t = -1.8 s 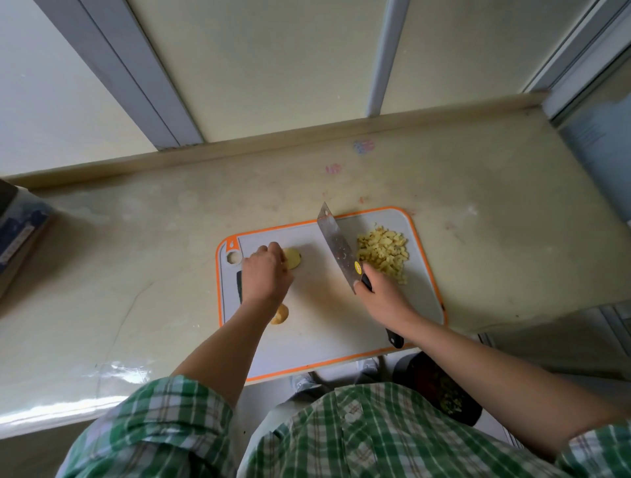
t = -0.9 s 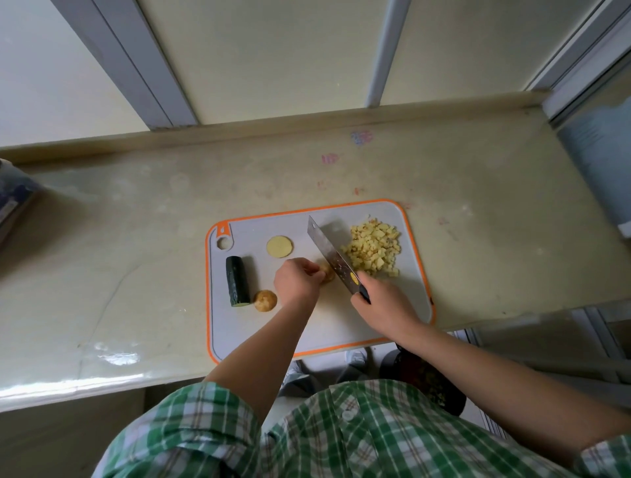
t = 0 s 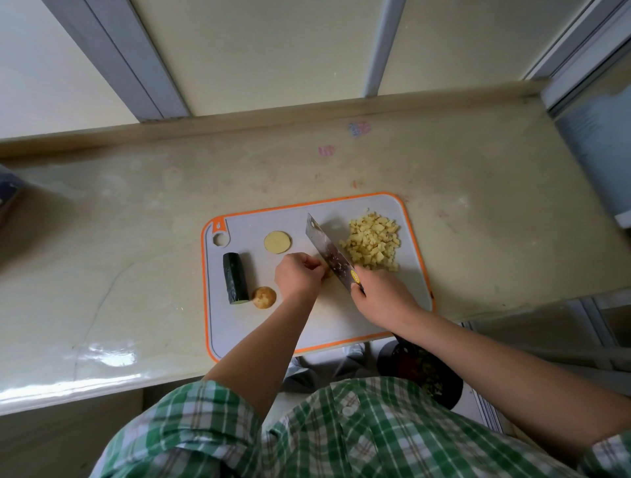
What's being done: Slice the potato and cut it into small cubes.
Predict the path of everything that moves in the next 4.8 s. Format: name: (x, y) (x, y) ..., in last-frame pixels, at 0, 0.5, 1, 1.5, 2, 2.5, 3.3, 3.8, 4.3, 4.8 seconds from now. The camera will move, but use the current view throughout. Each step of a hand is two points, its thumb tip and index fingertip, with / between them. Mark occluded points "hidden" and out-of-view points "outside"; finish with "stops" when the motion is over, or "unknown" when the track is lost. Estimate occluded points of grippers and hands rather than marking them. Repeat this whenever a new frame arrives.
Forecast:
cleaver with black handle: (340, 265) (334, 262) (334, 260) (331, 261) (332, 260) (331, 263) (361, 246) (376, 243) (359, 249) (342, 252)
round potato slice: (322, 268) (321, 268) (320, 269) (319, 269) (320, 270) (320, 270) (323, 267) (342, 258) (323, 267) (320, 261)
left hand: (321, 265)/(320, 264) (323, 265)/(322, 265) (318, 265)/(319, 265) (317, 266)/(319, 265) (317, 267)/(319, 266) (315, 268)/(318, 265) (318, 270)/(323, 258) (324, 260)/(344, 255) (323, 264)/(318, 257) (323, 262)/(313, 251)
right hand: (354, 279)/(359, 283) (346, 280)/(350, 284) (348, 278)/(355, 282) (342, 281)/(348, 285) (346, 278)/(353, 285) (343, 284)/(347, 289) (363, 262)/(371, 271) (378, 258)/(386, 269) (363, 263)/(376, 274) (353, 268)/(365, 278)

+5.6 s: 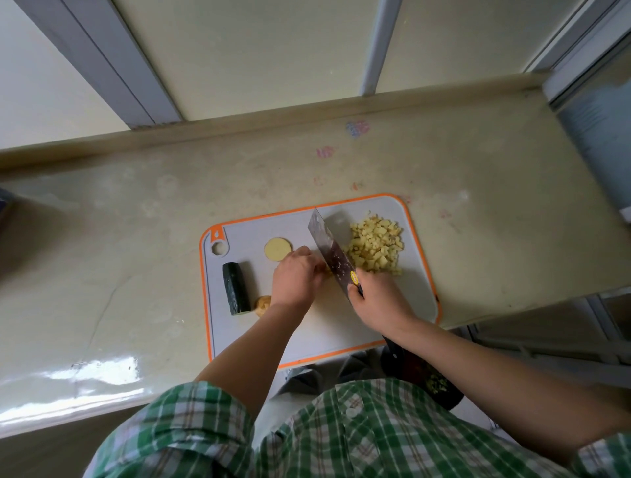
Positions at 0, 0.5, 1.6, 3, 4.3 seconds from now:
cleaver with black handle: (340, 263) (337, 259) (336, 259) (380, 233) (365, 256)
left hand: (324, 270)/(321, 269) (326, 269)/(323, 269) (313, 268)/(313, 268) (326, 259)/(320, 251) (320, 257)/(325, 248)
right hand: (350, 282)/(357, 289) (345, 276)/(349, 282) (344, 276)/(350, 283) (379, 246)/(388, 258) (368, 272)/(373, 281)

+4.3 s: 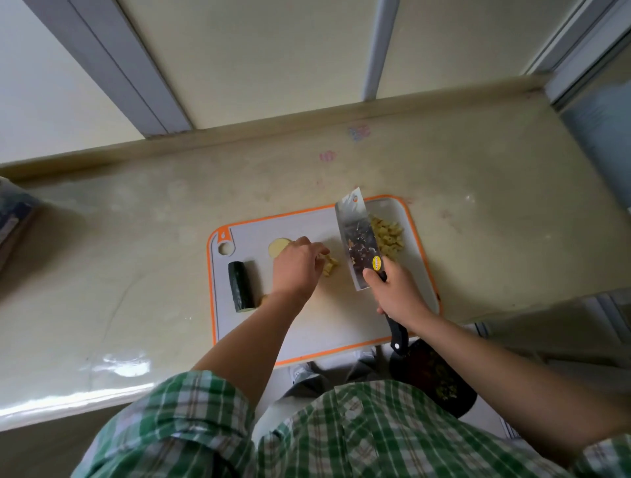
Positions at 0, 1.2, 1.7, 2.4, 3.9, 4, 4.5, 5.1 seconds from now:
cleaver with black handle: (365, 254) (335, 276) (363, 263) (352, 260) (335, 256) (333, 259) (342, 257) (362, 258)
left hand: (321, 256)/(326, 247) (274, 237)/(277, 236) (326, 263)/(326, 260) (321, 265)/(321, 262) (315, 268)/(315, 265) (313, 269)/(312, 268) (321, 264)/(319, 266) (313, 254)/(313, 255)
right hand: (367, 270)/(374, 278) (340, 292)/(352, 302) (369, 278)/(378, 289) (361, 279)/(372, 287) (345, 274)/(351, 281) (343, 277)/(351, 282) (348, 272)/(353, 278) (368, 273)/(377, 279)

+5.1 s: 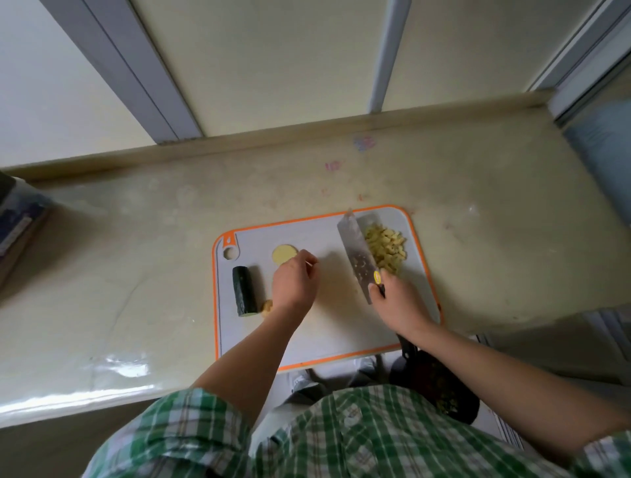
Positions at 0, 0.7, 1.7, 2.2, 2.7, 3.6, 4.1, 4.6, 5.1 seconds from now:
cleaver with black handle: (365, 266) (330, 266) (331, 256) (374, 232) (358, 253) (345, 259) (334, 265) (334, 267) (343, 263)
round potato slice: hidden hidden hidden (338, 276) (331, 273) (329, 273) (327, 275) (325, 276) hidden
left hand: (316, 261)/(316, 262) (318, 257)/(330, 263) (319, 242)/(329, 259) (329, 286)/(334, 275) (326, 272)/(319, 267) (325, 274)/(320, 273) stops
right hand: (370, 282)/(379, 287) (352, 281)/(335, 259) (346, 258)/(347, 237) (383, 259)/(388, 265) (371, 277)/(374, 282) (362, 281)/(368, 284) (351, 288)/(351, 289) (350, 290)/(353, 293) (354, 285)/(355, 288)

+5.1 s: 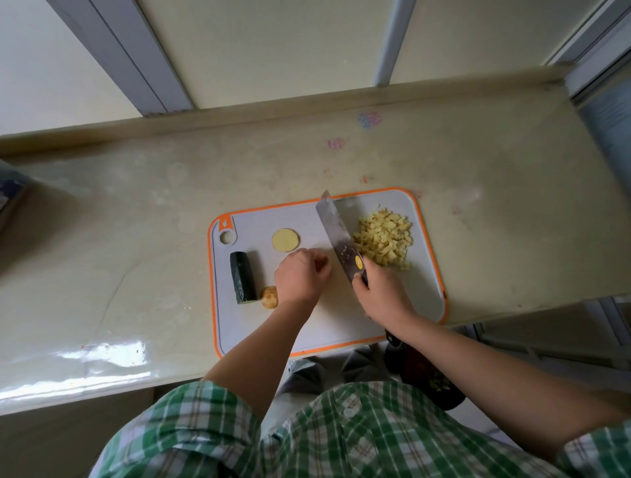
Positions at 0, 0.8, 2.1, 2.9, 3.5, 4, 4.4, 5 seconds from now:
cleaver with black handle: (347, 249) (345, 257) (345, 255) (342, 251) (339, 258) (335, 251) (332, 257) (325, 255)
round potato slice: (285, 239) (293, 246) (297, 255) (317, 264) (319, 268) stops
brown-skinned potato end piece: (270, 297) (270, 297) (287, 251) (313, 259) stops
left hand: (326, 261)/(326, 261) (292, 253)/(289, 229) (293, 250)/(282, 240) (309, 266)/(313, 244) (315, 265)/(310, 262) stops
right hand: (358, 273)/(359, 276) (360, 278)/(362, 282) (355, 276)/(357, 281) (356, 272)/(366, 280) (354, 279)/(360, 279) (350, 264)/(343, 239) (351, 273)/(341, 250) (349, 279)/(334, 252)

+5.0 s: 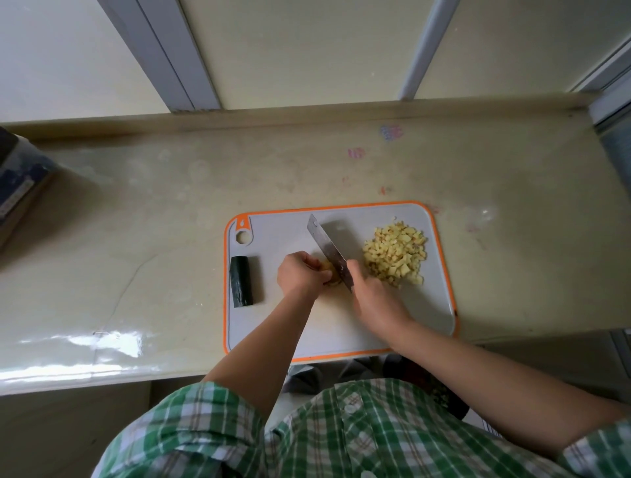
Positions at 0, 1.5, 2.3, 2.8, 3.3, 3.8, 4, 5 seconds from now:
cleaver with black handle: (339, 263) (337, 261) (335, 260) (337, 268) (329, 266) (351, 251) (362, 246) (354, 265)
left hand: (329, 274)/(321, 266) (322, 269)/(319, 267) (322, 270)/(322, 268) (322, 270)/(321, 269) (321, 273)/(320, 268) (320, 268)/(317, 269) (321, 272)/(327, 248) (328, 287)/(314, 265)
right hand: (361, 289)/(349, 261) (350, 279)/(346, 258) (346, 277)/(344, 254) (352, 287)/(347, 263) (348, 291)/(338, 264) (358, 265)/(359, 246) (369, 261)/(373, 249) (366, 281)/(360, 258)

